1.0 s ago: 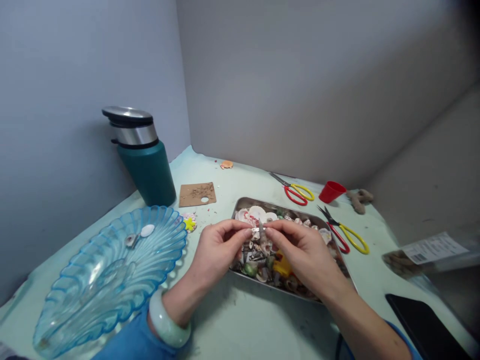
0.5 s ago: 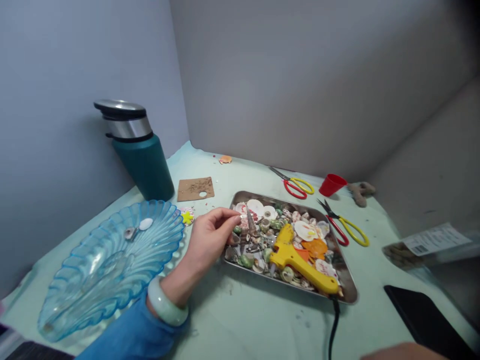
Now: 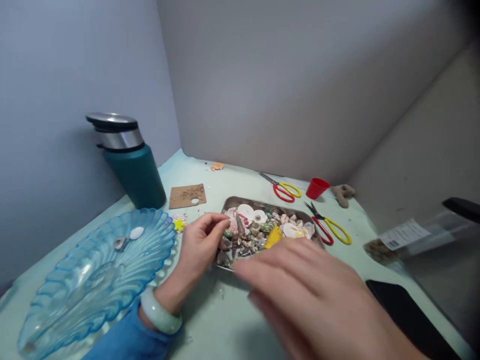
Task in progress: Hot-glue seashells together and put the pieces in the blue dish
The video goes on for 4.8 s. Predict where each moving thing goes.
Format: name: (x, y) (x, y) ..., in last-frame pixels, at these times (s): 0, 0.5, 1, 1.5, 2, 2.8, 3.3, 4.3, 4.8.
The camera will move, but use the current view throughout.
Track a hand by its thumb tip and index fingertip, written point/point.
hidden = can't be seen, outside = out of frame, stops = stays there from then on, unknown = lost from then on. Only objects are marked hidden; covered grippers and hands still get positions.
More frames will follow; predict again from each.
yellow hot glue gun: (275, 237) (277, 250) (322, 173) (287, 198) (290, 210) (278, 219) stops
long brown spiral shell: (240, 224) (234, 220) (231, 219) (232, 220) (233, 221) (235, 223) stops
right hand: (262, 273)/(252, 274) (293, 264)/(286, 247) (310, 191)/(319, 227) (278, 209)/(296, 225) (280, 227)/(279, 241) (270, 243)/(281, 251) (269, 239)/(283, 252) stops

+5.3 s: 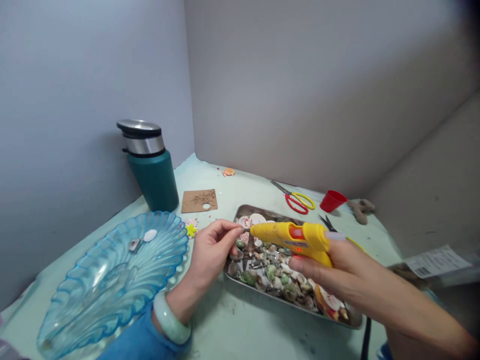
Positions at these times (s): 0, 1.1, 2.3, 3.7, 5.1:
yellow hot glue gun: (299, 238) (306, 237) (281, 276) stops
long brown spiral shell: (250, 238) (249, 236) (239, 224) (244, 225) (243, 230)
long gray-brown spiral shell: hidden hidden (262, 237) (248, 229) (249, 234)
left hand: (244, 229)/(241, 233) (241, 227)/(239, 231) (228, 218)/(229, 222) (239, 231)/(241, 236) (238, 226)/(239, 229)
right hand: (287, 257)/(299, 271) (295, 256)/(308, 273) (270, 237)/(265, 240) (246, 240)/(248, 246) (262, 230)/(257, 234)

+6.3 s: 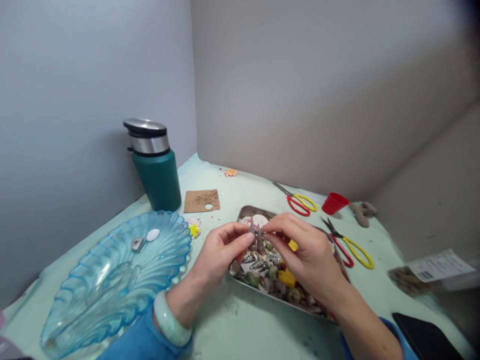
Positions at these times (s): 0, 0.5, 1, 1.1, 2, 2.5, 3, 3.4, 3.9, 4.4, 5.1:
long brown spiral shell: (252, 232) (255, 235) (261, 246) (262, 246) (263, 244) (264, 244) (283, 216) (316, 203) (367, 199) (359, 202) (323, 205)
long gray-brown spiral shell: (259, 239) (260, 241) (267, 248) (268, 249) (268, 249) (268, 249) (285, 225) (315, 212) (361, 211) (355, 214) (320, 215)
left hand: (256, 235)/(255, 234) (255, 240)/(255, 233) (259, 249)/(265, 245) (261, 250)/(268, 244) (264, 248)/(270, 241) (264, 247)/(268, 236) (250, 233)/(255, 229) (259, 252)/(263, 250) (257, 254)/(264, 253) (260, 254)/(262, 255) (261, 251)/(254, 265)
right hand: (271, 234)/(265, 237) (270, 233)/(263, 238) (269, 239)/(274, 251) (267, 240)/(274, 251) (266, 243)/(272, 248) (267, 245)/(272, 248) (293, 224)/(291, 224) (325, 215)/(327, 215) (377, 218)/(371, 218) (365, 220)/(365, 219) (329, 218)/(324, 213)

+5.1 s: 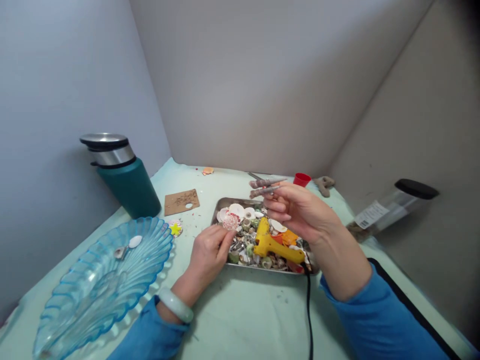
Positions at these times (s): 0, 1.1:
long brown spiral shell: (264, 183) (319, 236)
long gray-brown spiral shell: (263, 191) (317, 243)
left hand: (233, 232)/(230, 246) (239, 243)/(234, 251)
right hand: (269, 192)/(265, 189) (325, 246)/(321, 238)

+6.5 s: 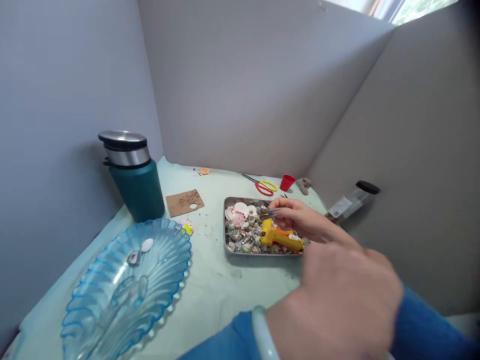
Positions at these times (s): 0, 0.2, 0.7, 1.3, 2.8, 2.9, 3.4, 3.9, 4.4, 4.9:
long gray-brown spiral shell: (267, 215) (265, 215) (271, 219) (267, 204) (271, 210) (272, 211) stops
left hand: (373, 291)/(362, 276) (287, 231)/(293, 229) (266, 223)/(267, 204) (273, 208)/(270, 207) (264, 215)/(269, 208) (264, 215)/(270, 208) (263, 215)/(269, 209) (264, 211)/(264, 209) (263, 210)/(264, 210) (262, 213)/(264, 213)
right hand: (272, 215)/(274, 213) (269, 211)/(270, 212) (274, 212)/(275, 217) (276, 203)/(274, 204) (276, 207)/(276, 210) (278, 208)/(276, 210) (275, 206)/(276, 211) stops

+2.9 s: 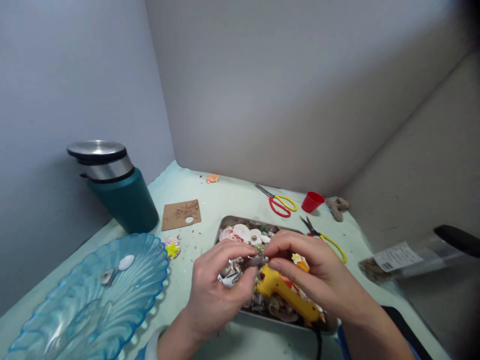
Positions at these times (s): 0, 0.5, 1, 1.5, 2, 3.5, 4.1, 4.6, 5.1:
long gray-brown spiral shell: (262, 262) (261, 262) (262, 259) (268, 259) (266, 262) (263, 255) (264, 252) (262, 263) (263, 257)
left hand: (251, 265)/(258, 257) (249, 263)/(258, 257) (254, 256)/(256, 250) (253, 253)/(257, 250) (252, 255)/(256, 255) (256, 250)/(252, 261) (258, 254)/(253, 257) (257, 253)/(253, 253) (253, 255)/(252, 254)
right hand: (271, 260)/(268, 264) (268, 256)/(268, 263) (268, 248)/(269, 257) (271, 249)/(276, 259) (268, 252)/(274, 262) (268, 250)/(272, 260) (268, 249)/(269, 260) stops

